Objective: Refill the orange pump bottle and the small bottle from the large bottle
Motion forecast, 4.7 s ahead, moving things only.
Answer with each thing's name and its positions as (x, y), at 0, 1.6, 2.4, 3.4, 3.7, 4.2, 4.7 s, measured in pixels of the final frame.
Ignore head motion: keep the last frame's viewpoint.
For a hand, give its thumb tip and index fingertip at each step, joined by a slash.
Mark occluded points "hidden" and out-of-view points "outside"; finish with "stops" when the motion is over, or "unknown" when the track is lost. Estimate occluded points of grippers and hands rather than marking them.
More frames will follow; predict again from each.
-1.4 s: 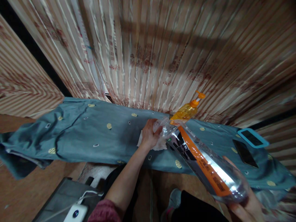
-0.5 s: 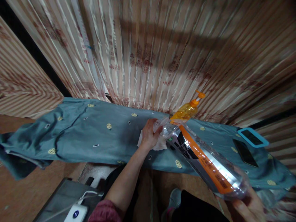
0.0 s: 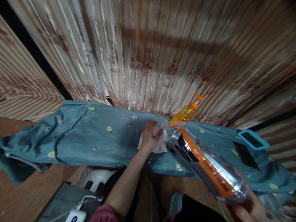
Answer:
right hand: (229, 200)/(224, 173) (226, 195)/(233, 168) (230, 192)/(227, 168) (223, 197)/(226, 169) (226, 197)/(227, 168) (223, 196)/(226, 168) (223, 198)/(230, 168)

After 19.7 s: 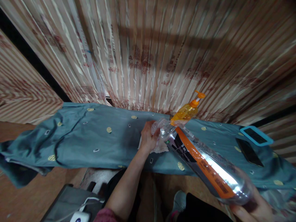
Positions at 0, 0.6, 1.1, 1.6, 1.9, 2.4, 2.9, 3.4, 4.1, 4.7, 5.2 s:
large clear bottle with orange and silver label: (208, 163) (207, 163) (207, 163) (204, 161) (203, 161) (203, 159) (204, 157) (205, 156) (205, 158) (205, 162) (208, 164)
right hand: (222, 196)/(229, 170) (228, 195)/(230, 171) (222, 193)/(226, 169) (227, 195)/(232, 168) (225, 194)/(228, 167) (228, 194)/(229, 163) (232, 195)/(229, 163) (234, 194)/(229, 161) (231, 195)/(230, 165) (229, 199)/(233, 168) (228, 200)/(237, 170)

